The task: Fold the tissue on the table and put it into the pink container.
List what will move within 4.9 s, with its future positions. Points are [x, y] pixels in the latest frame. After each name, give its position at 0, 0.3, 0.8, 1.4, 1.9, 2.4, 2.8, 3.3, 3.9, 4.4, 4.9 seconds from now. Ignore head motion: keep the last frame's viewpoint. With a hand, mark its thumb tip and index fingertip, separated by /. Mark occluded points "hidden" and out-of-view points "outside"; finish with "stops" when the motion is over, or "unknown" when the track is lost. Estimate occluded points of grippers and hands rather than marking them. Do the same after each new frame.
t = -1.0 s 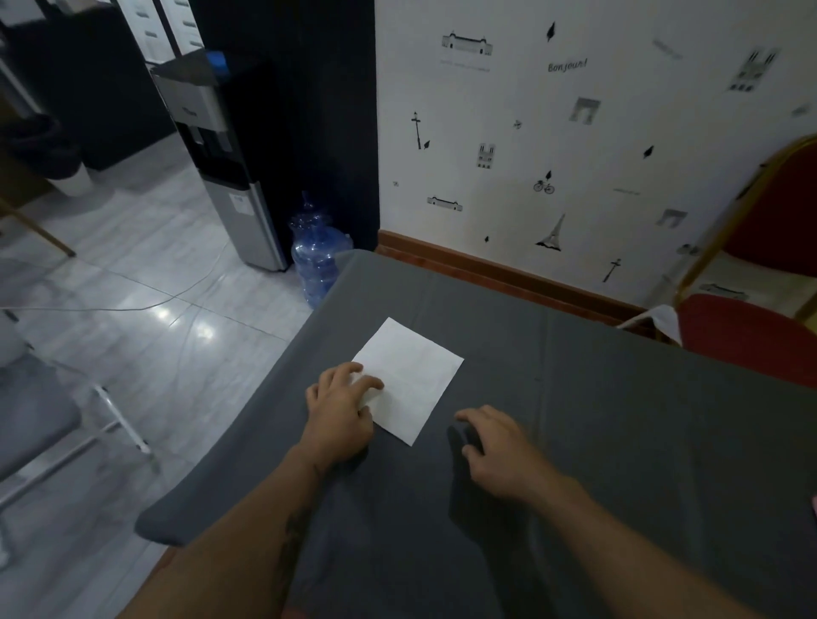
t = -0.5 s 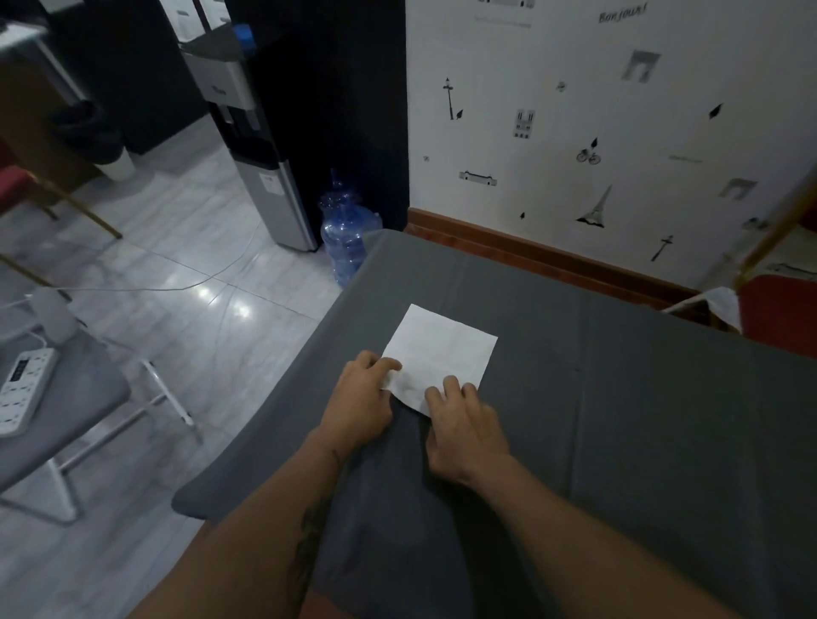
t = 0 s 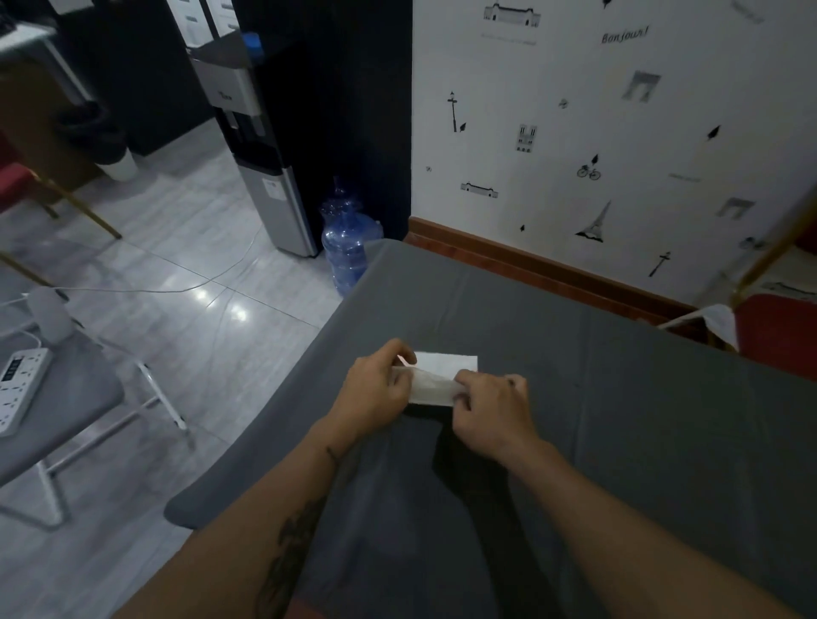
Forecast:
white tissue: [437, 379] [431, 401] [434, 404] [503, 421] outside outside outside outside outside outside outside
left hand: [408, 369]/[413, 364] [393, 373]/[396, 354] [420, 425]/[423, 414] [474, 418]/[479, 410] [736, 474]/[767, 482] outside outside outside outside outside outside
right hand: [457, 394]/[453, 396] [474, 392]/[472, 353] [467, 436]/[461, 388] [521, 422]/[518, 424] outside outside outside outside outside outside outside

